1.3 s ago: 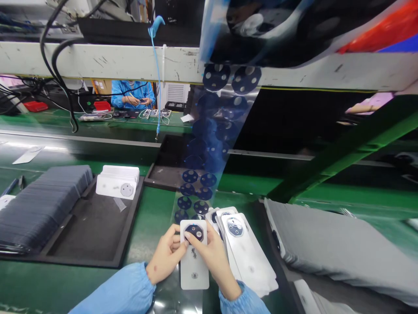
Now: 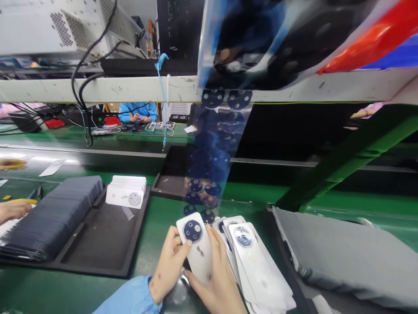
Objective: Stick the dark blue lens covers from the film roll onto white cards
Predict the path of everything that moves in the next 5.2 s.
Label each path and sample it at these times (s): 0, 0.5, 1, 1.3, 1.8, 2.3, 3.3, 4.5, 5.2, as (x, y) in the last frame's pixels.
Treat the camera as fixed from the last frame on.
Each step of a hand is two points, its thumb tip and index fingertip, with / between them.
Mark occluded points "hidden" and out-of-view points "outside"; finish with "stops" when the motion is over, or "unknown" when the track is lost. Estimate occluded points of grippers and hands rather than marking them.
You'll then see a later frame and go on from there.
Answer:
white card with dark blue lens cover: (198, 248) (250, 254) (244, 251) (259, 260) stops
white card: (124, 197) (124, 197) (125, 193) (130, 217) (167, 246) (169, 255) (163, 246) (190, 262) (192, 264)
dark blue lens cover: hidden (187, 227) (187, 227) (187, 227) hidden hidden (193, 255) (200, 242) (200, 243)
left hand: (196, 240)/(192, 236) (134, 197)/(134, 188) (130, 192)/(123, 187) (138, 192)/(143, 189) (182, 225)/(191, 227) (185, 230)/(194, 231) (167, 213)/(174, 215) (194, 237)/(197, 231) (194, 236)/(195, 232)
right hand: (194, 263)/(208, 227) (247, 250)/(260, 229) (237, 243)/(248, 223) (219, 236)/(219, 214) (195, 232)/(188, 211) (196, 236)/(191, 220) (185, 256)/(185, 256) (203, 234)/(206, 235) (202, 234)/(206, 238)

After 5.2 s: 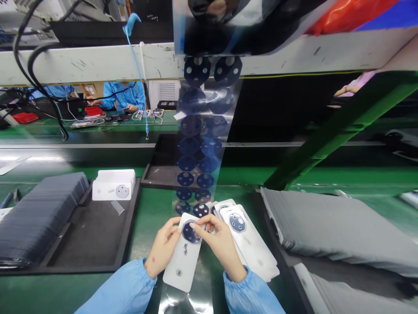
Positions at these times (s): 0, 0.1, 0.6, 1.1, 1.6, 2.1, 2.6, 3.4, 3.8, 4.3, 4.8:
white card: (184, 253) (184, 253) (183, 254) (183, 254) (184, 255) (185, 256) (187, 244) (189, 250) (188, 252) (185, 251) (195, 252)
dark blue lens cover: (191, 232) (192, 232) (192, 232) (192, 231) (192, 232) (191, 232) (185, 224) (191, 231) (189, 229) (185, 225) (190, 230)
left hand: (185, 225)/(186, 221) (186, 226)/(187, 220) (187, 226)/(188, 221) (187, 227)/(188, 221) (187, 227)/(188, 221) (190, 231)/(189, 223) (188, 229)/(178, 219) (193, 236)/(186, 226) (189, 231)/(185, 221) (183, 228)/(181, 216) (191, 235)/(181, 230)
right hand: (193, 223)/(198, 226) (193, 222)/(197, 226) (193, 223)/(198, 226) (194, 223)/(197, 226) (194, 223)/(197, 226) (192, 223)/(196, 222) (187, 227)/(190, 219) (189, 223)/(197, 229) (195, 221)/(197, 227) (189, 227)/(188, 220) (191, 221)/(194, 225)

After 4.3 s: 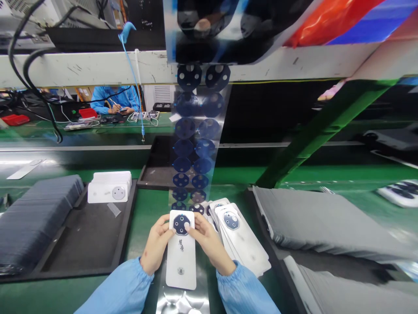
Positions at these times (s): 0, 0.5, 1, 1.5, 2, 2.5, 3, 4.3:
white card: (182, 249) (190, 250) (189, 249) (187, 250) (190, 252) (233, 234) (234, 234) (241, 237)
white card: (108, 193) (108, 193) (108, 193) (108, 193) (108, 193) (108, 193) (108, 193) (152, 240)
dark blue lens cover: (182, 224) (186, 229) (186, 229) (185, 229) (185, 227) (228, 217) stops
dark blue lens cover: hidden hidden hidden hidden hidden (194, 230) (194, 230) (188, 222)
left hand: (180, 227)/(177, 216) (187, 233)/(178, 229) (186, 235)/(178, 229) (186, 236)/(178, 226) (184, 238)/(181, 223) (149, 215)/(148, 199) (109, 202)/(108, 185) (166, 226)/(174, 224)
right hand: (185, 225)/(184, 219) (187, 220)/(190, 224) (181, 229)/(187, 224) (183, 237)/(184, 225) (194, 239)/(198, 214) (228, 236)/(241, 213) (220, 230)/(234, 209) (193, 229)/(189, 217)

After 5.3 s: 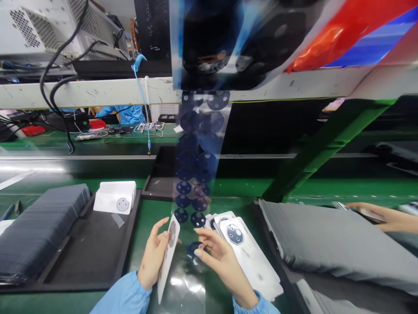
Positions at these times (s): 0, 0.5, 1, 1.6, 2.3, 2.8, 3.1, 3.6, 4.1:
white card: (168, 256) (190, 265) (192, 272) (191, 272) (192, 272) (190, 273) (193, 274) (192, 267) (194, 277)
dark blue lens cover: (195, 252) (192, 245) (192, 247) (191, 247) (191, 246) (189, 247) (188, 248) (188, 245) (192, 253)
left hand: (169, 228)/(168, 220) (184, 243)/(187, 239) (187, 248)/(192, 240) (185, 247)/(191, 238) (186, 248)/(192, 239) (187, 249)/(189, 243) (188, 251)/(186, 245) (186, 252)/(185, 243) (192, 257)/(192, 249)
right hand: (197, 250)/(197, 235) (195, 239)/(197, 242) (193, 241)/(197, 242) (193, 241)/(196, 243) (193, 242)/(195, 243) (192, 243)/(193, 245) (190, 247)/(190, 245) (189, 250)/(196, 226) (189, 255)/(191, 230)

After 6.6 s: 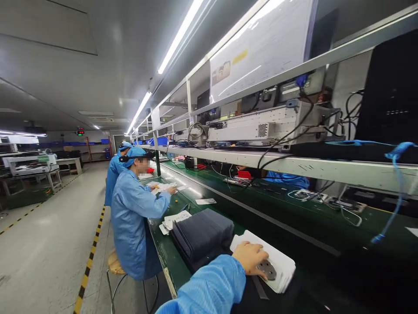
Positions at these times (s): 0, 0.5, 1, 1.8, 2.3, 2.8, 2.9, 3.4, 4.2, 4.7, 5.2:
white card: (263, 263) (280, 277) outside outside outside outside outside outside outside outside outside
left hand: (281, 282)/(272, 264) (281, 247)/(280, 255) unknown

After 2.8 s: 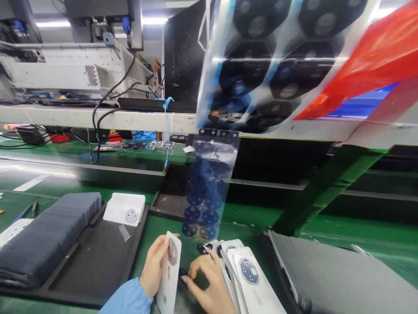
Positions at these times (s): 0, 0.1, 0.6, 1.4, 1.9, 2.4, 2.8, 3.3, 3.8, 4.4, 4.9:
white card: (168, 275) (171, 270) (188, 286) (195, 286) (195, 287) (192, 287) (192, 287) (193, 282) (189, 279) (197, 292) (199, 289)
dark blue lens cover: (184, 276) (191, 270) (203, 262) (195, 261) (195, 261) (195, 262) (194, 262) (194, 262) (189, 258) (195, 267) (198, 266)
left hand: (170, 239)/(173, 240) (167, 237)/(168, 240) (189, 255)/(191, 254) (190, 258)/(193, 252) (190, 257)/(193, 253) (189, 258)/(193, 254) (189, 259)/(193, 252) (193, 266)/(190, 255) (192, 264)/(182, 252) (194, 265)/(194, 262) (198, 270)/(196, 266)
right hand: (189, 271)/(195, 277) (192, 267)/(202, 272) (207, 264)/(212, 265) (197, 260)/(203, 259) (197, 260)/(203, 261) (196, 260)/(203, 259) (196, 260)/(202, 260) (195, 265)/(202, 257) (191, 265)/(197, 250) (192, 261)/(196, 258) (198, 257)/(199, 258)

